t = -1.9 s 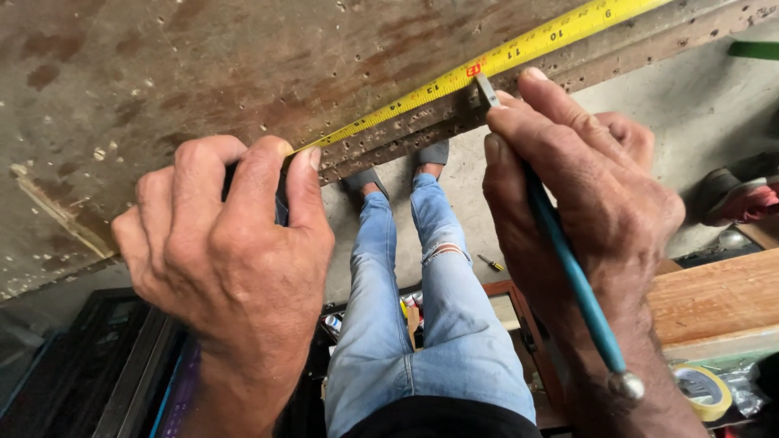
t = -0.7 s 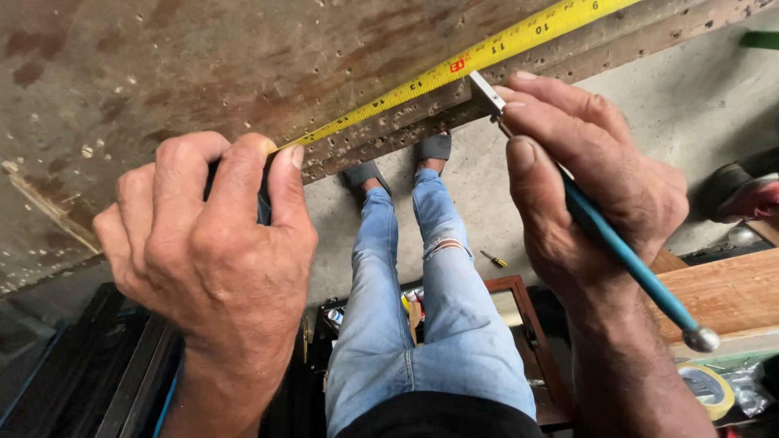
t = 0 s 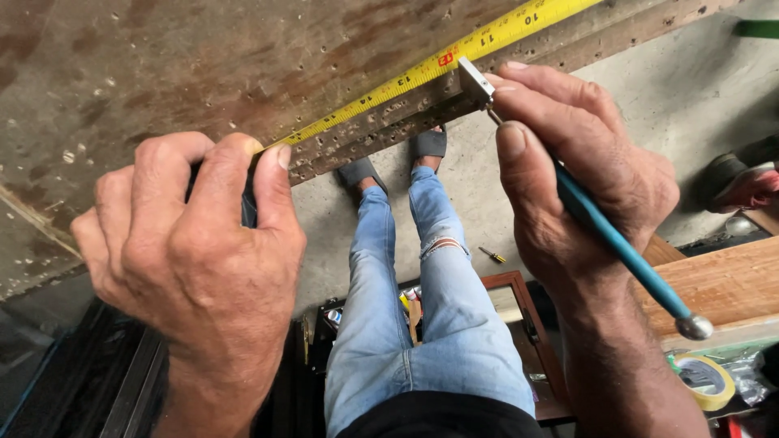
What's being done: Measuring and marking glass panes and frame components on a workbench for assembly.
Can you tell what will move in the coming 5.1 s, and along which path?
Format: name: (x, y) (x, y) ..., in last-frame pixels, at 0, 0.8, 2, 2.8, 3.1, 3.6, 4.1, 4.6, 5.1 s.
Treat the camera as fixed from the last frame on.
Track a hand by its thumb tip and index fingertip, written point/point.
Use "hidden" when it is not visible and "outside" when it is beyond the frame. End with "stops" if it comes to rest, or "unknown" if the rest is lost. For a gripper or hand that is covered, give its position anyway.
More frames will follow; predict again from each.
black tape measure with yellow blade: (229, 192) (390, 330) outside outside outside stops
blue-handled glass cutter: (582, 204) (748, 207) (455, 252) outside outside hidden hidden hidden hidden
black glass cutter with brass end: hidden outside outside outside outside outside (54, 317) (461, 335) (411, 272)
left hand: (277, 136)/(253, 153) (433, 325)/(421, 309) outside unknown
right hand: (508, 120)/(498, 96) outside (433, 253)/(433, 239) (74, 84)/outside unknown

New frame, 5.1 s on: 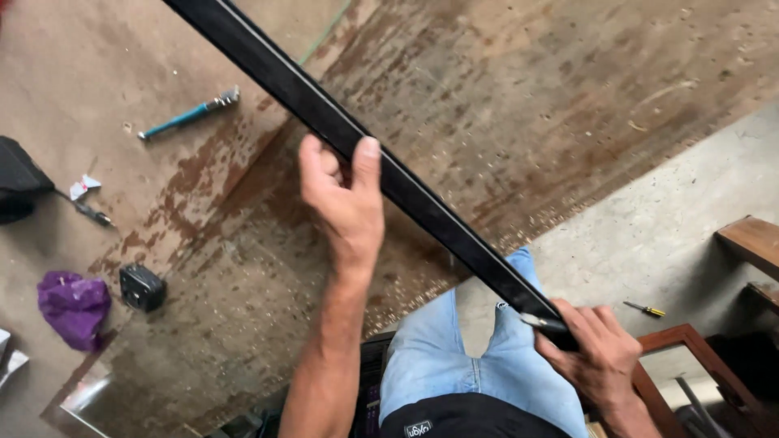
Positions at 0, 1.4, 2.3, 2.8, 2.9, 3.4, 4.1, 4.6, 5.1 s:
black glass cutter with brass end: (554, 327) (580, 309) (587, 307) (587, 307) (585, 306) (583, 310) stops
long black frame bar: (347, 140) (455, 152) (471, 165) (472, 164) (471, 164) (444, 143) stops
left hand: (367, 144)/(325, 133) (487, 204)/(394, 82) (487, 193)/(394, 81) (485, 192)/(394, 79) (486, 192)/(393, 79) (493, 196)/(390, 76) stops
right hand: (538, 318)/(552, 298) (561, 301)/(582, 278) (573, 298)/(588, 276) (574, 297)/(589, 275) (575, 297)/(588, 276) (561, 302)/(585, 276) (553, 304)/(583, 275) stops

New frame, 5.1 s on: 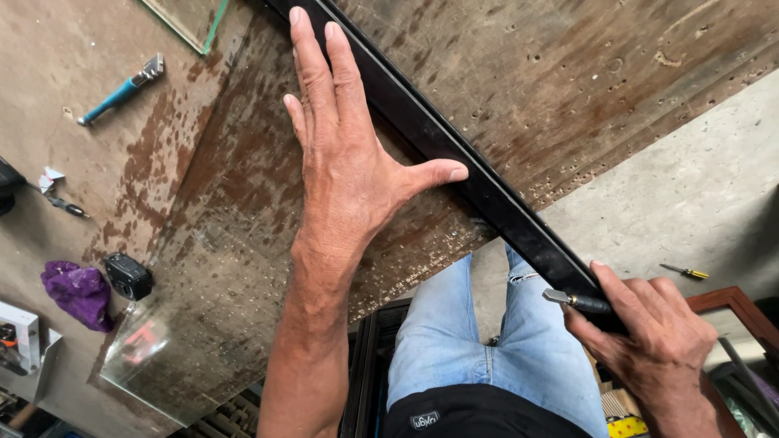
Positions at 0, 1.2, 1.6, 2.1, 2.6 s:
black glass cutter with brass end: (590, 303) (597, 301) (598, 299) outside outside
long black frame bar: (405, 112) (443, 141) (443, 139) (452, 153) (448, 151)
left hand: (479, 174)/(331, 29) (476, 172)/(368, 52) (469, 169)/(382, 61) (476, 169)/(359, 49) (476, 176)/(343, 36)
right hand: (561, 295)/(596, 262) (581, 288)/(602, 264) (574, 288)/(603, 262) outside/(747, 273) (720, 229)/outside

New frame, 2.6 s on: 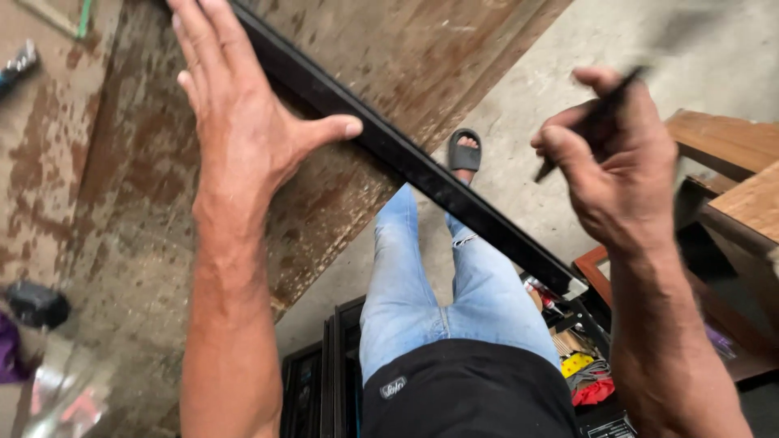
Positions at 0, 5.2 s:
black glass cutter with brass end: (593, 122) outside
left hand: (368, 129)/(207, 0) (386, 141)/(248, 24)
right hand: (546, 129)/(576, 74) outside

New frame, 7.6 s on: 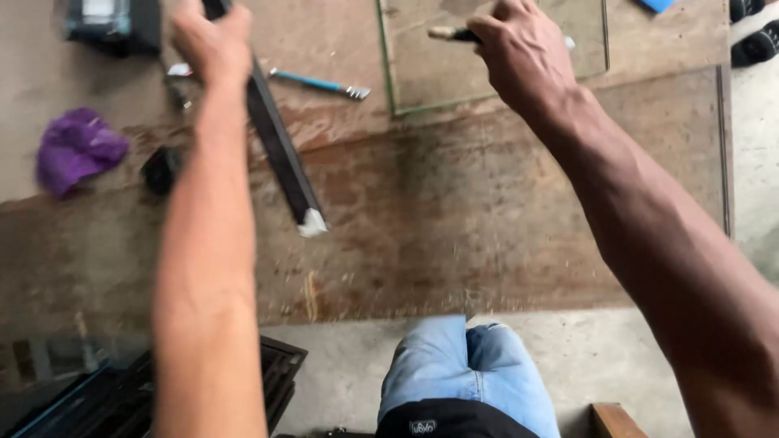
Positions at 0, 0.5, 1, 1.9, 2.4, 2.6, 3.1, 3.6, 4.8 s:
black glass cutter with brass end: (487, 36) outside stops
long clear glass sheet: (365, 225) (365, 225) (365, 225) (450, 231) (524, 215) (564, 210) (591, 204) (599, 200) (347, 234)
right hand: (479, 42)/(481, 42) (527, 13)/outside (622, 141)/(636, 86) (616, 138)/(614, 119) (768, 102)/(769, 85) outside outside outside outside

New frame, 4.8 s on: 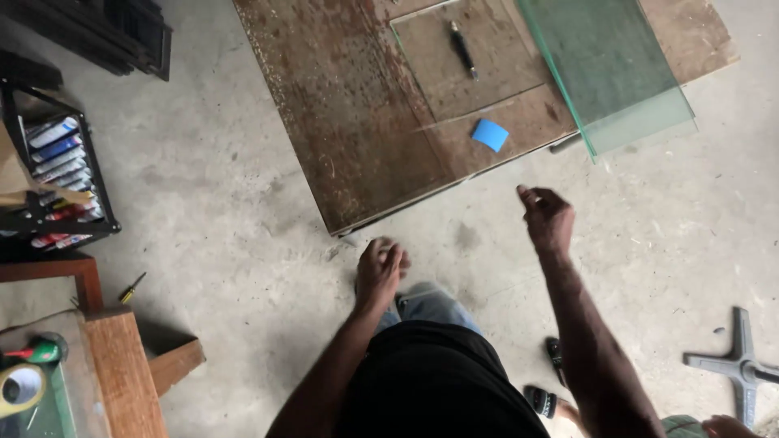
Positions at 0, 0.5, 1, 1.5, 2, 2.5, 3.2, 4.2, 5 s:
black glass cutter with brass end: (463, 50) (463, 50) (472, 51) (402, 46) (421, 65) (422, 73) outside outside outside
small square clear glass pane: (469, 189) (526, 102) (589, 65) (525, 42) (462, 51) stops
left hand: (402, 243)/(396, 243) (465, 113)/(464, 120) (486, 51)/(474, 63) (415, 51)/(409, 62) (430, 64)/(425, 79) (434, 72)/(427, 87) outside outside (439, 106)/(382, 76)
right hand: (519, 186)/(527, 194) (601, 96)/(586, 121) (669, 53)/(652, 76) (593, 10)/(585, 35) (525, 11)/(523, 33) (523, 21)/(532, 22) (539, 90)/(541, 80) (531, 101)/(536, 93) (521, 80)/(543, 53)

